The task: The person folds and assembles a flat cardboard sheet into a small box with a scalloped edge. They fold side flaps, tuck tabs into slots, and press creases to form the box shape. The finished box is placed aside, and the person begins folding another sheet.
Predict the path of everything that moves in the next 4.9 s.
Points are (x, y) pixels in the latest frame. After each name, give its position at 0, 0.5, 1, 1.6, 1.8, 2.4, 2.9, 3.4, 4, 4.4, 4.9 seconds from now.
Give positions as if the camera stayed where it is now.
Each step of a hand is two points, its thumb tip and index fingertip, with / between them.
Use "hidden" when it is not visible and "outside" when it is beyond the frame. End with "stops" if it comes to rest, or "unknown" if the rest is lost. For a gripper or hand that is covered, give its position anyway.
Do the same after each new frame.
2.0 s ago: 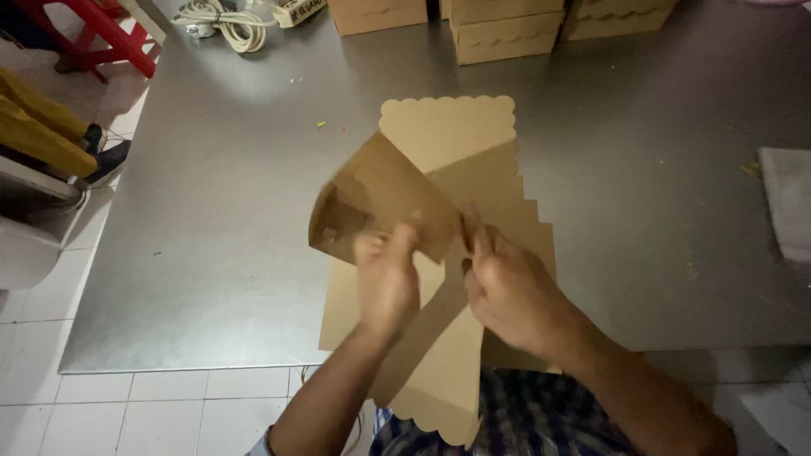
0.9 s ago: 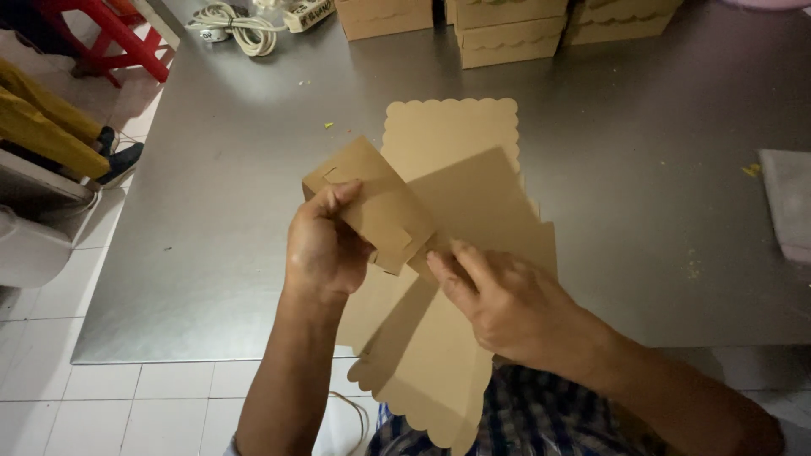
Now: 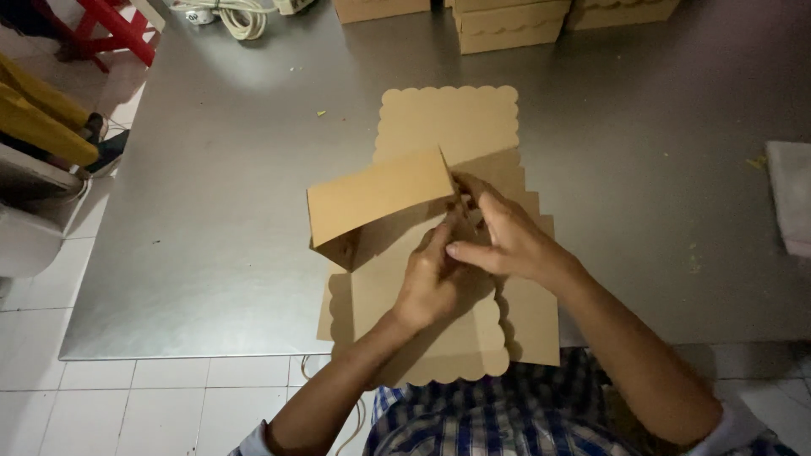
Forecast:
brown cardboard box with scalloped lid: (403, 253) (403, 250) (414, 249) (385, 255) (387, 253) (398, 259) (399, 256) (394, 257) (389, 261) (379, 268) (379, 264)
left hand: (475, 257)/(461, 212) (494, 257)/(466, 238) (461, 239)/(456, 256) (441, 264)/(422, 288) (429, 266)/(441, 244) (479, 280)/(444, 269) (458, 257)/(451, 267) (452, 260)/(443, 274) (440, 285)/(433, 298) (427, 291)/(416, 308) (431, 285)/(420, 300)
right hand: (451, 247)/(447, 179) (448, 204)/(466, 234) (479, 226)/(481, 228) (405, 257)/(441, 219) (425, 231)/(442, 232) (446, 229)/(463, 239) (456, 225)/(468, 235) (458, 238)/(473, 240) (484, 278)/(468, 278) (482, 283)/(456, 286) (457, 265)/(437, 268)

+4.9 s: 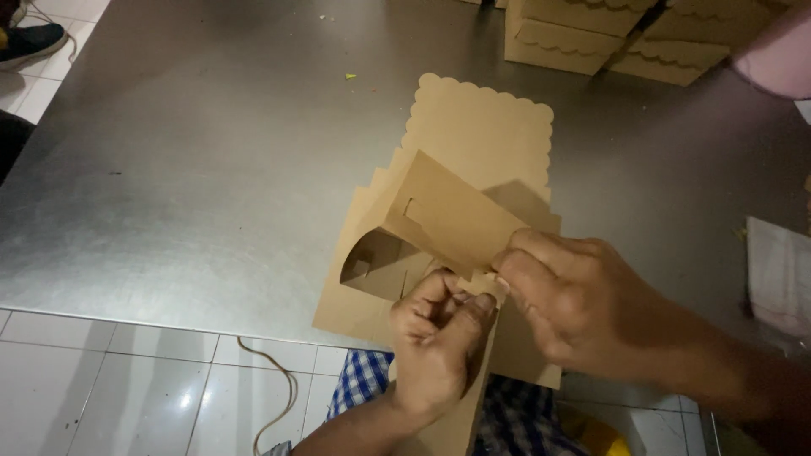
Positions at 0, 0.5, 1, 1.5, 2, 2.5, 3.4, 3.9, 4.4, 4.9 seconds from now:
brown cardboard box with scalloped lid: (433, 263) (450, 233) (490, 207) (522, 195) (533, 196) (531, 202) (522, 206) (515, 209) (500, 205) (504, 214)
left hand: (489, 297)/(477, 311) (505, 261)/(504, 278) (529, 235)/(536, 238) (564, 223)/(567, 241) (568, 231)/(570, 248) (559, 235)/(557, 250) (554, 235)/(552, 256) (551, 238)/(554, 258) (529, 244)/(515, 236) (549, 247)/(545, 257)
right hand: (524, 282)/(504, 281) (533, 242)/(521, 236) (564, 223)/(563, 237) (596, 218)/(596, 233) (588, 236)/(604, 253) (595, 245)/(586, 244) (586, 243)/(583, 253) (570, 238)/(573, 251) (567, 231)/(566, 237) (550, 240)/(561, 258)

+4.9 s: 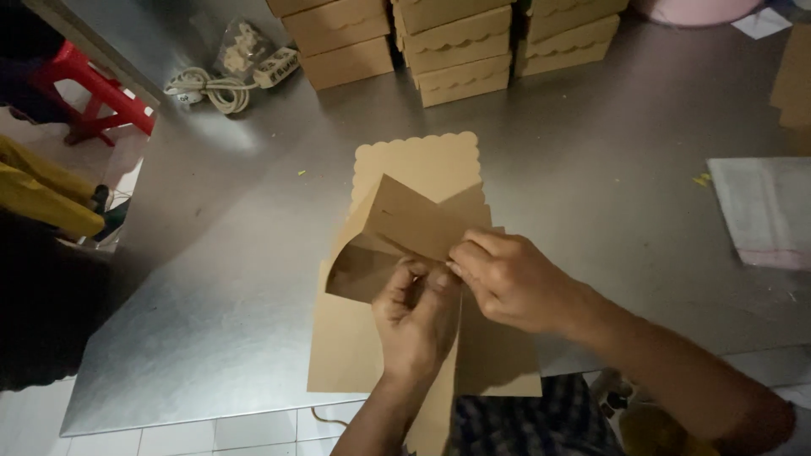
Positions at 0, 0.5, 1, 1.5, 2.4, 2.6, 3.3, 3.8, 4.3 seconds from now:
brown cardboard box with scalloped lid: (400, 258) (399, 265) (405, 260) (392, 262) (344, 241) (358, 219) (352, 188) (366, 264) (411, 227)
left hand: (444, 275)/(441, 285) (444, 282)/(433, 302) (447, 285)/(435, 247) (429, 260)/(416, 298) (354, 255)/(341, 240) (336, 254)/(337, 275) (351, 295)/(332, 313) (359, 264)/(258, 217) (345, 279)/(357, 280)
right hand: (456, 265)/(471, 278) (477, 276)/(458, 274) (470, 270)/(458, 278) (465, 298)/(435, 266) (439, 351)/(439, 373) (425, 323)/(388, 309) (455, 185)/(476, 197) (402, 246)/(404, 230) (411, 222)/(425, 156)

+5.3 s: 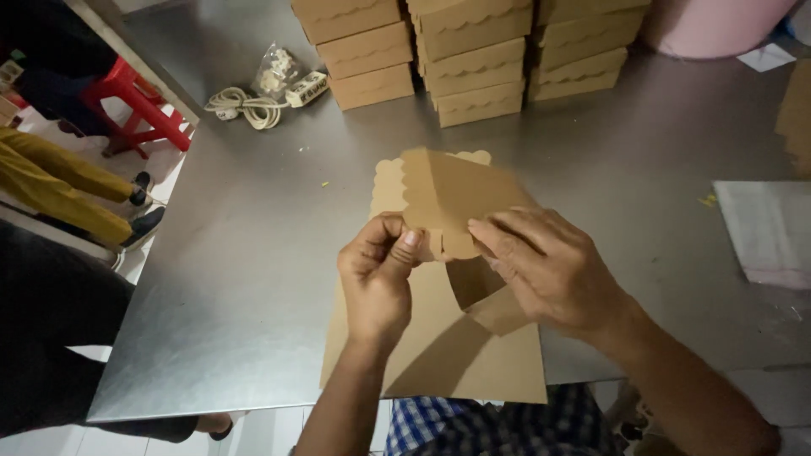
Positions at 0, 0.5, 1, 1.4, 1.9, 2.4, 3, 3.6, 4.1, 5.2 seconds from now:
brown cardboard box with scalloped lid: (469, 228) (475, 230) (468, 231) (474, 231) (456, 236) (424, 248) (413, 246) (401, 245) (387, 234) (417, 237)
left hand: (417, 232)/(417, 246) (476, 264)/(481, 262) (476, 273)/(475, 267) (487, 265)/(487, 262) (482, 268)/(475, 260) (465, 273)/(467, 271) (470, 272)/(467, 265) (458, 266)/(459, 263) (370, 261)/(372, 272) (404, 266)/(398, 295)
right hand: (490, 247)/(474, 224) (506, 258)/(508, 249) (503, 280)/(511, 269) (521, 277)/(520, 263) (510, 270)/(508, 262) (488, 263)/(488, 265) (485, 255)/(489, 268) (475, 263)/(465, 265) (487, 252)/(483, 228) (450, 260)/(402, 217)

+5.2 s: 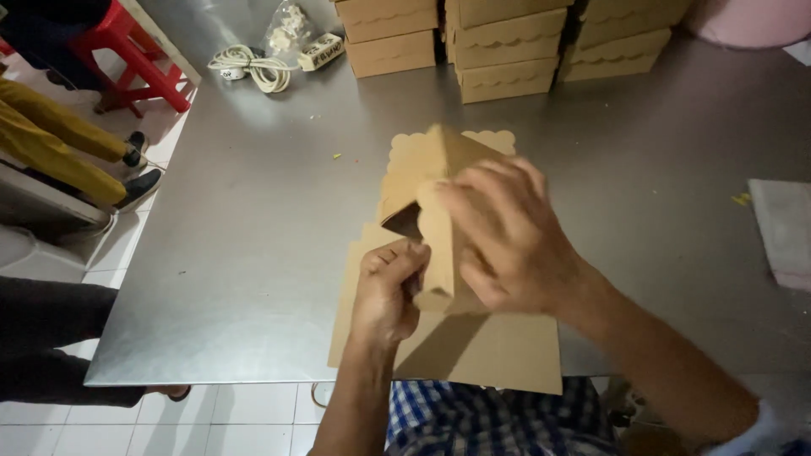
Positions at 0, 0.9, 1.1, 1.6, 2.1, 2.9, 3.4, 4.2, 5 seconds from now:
brown cardboard box with scalloped lid: (444, 215) (488, 214) (487, 214) (481, 203) (504, 217) (460, 226) (461, 233) (469, 221) (488, 239)
left hand: (424, 245)/(417, 275) (450, 236)/(446, 256) (446, 236)/(449, 252) (474, 250)/(476, 262) (577, 274)/(580, 276) (544, 267)/(540, 282) (537, 279)/(513, 318) (455, 283)/(447, 310) (482, 312)/(464, 339)
right hand: (478, 242)/(434, 192) (505, 280)/(491, 284) (511, 287)/(495, 288) (521, 268)/(513, 230) (564, 271)/(580, 217) (542, 238)/(583, 261) (560, 247)/(605, 260) (507, 290)/(476, 265) (525, 324)/(505, 314)

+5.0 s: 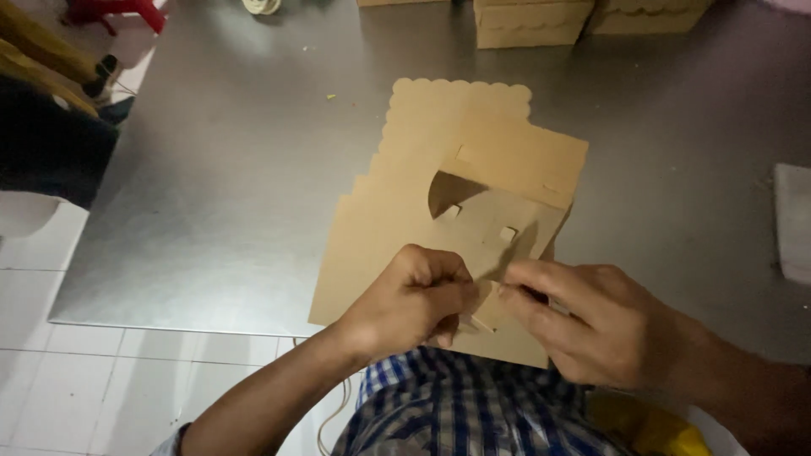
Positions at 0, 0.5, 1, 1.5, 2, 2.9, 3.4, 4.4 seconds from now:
brown cardboard box with scalloped lid: (501, 209) (498, 209) (489, 207) (478, 148) (503, 148) (492, 147) stops
left hand: (484, 288)/(461, 316) (500, 300)/(482, 320) (488, 303)/(472, 322) (536, 240)/(526, 262) (570, 235)/(571, 249) (570, 235)/(569, 244) (562, 238)/(567, 242) (566, 247)/(565, 253)
right hand: (532, 307)/(511, 294) (537, 332)/(520, 307) (537, 347)/(511, 320) (539, 234)/(549, 193) (601, 225)/(643, 249) (600, 218)/(639, 233) (598, 225)/(642, 227) (597, 229)/(621, 259)

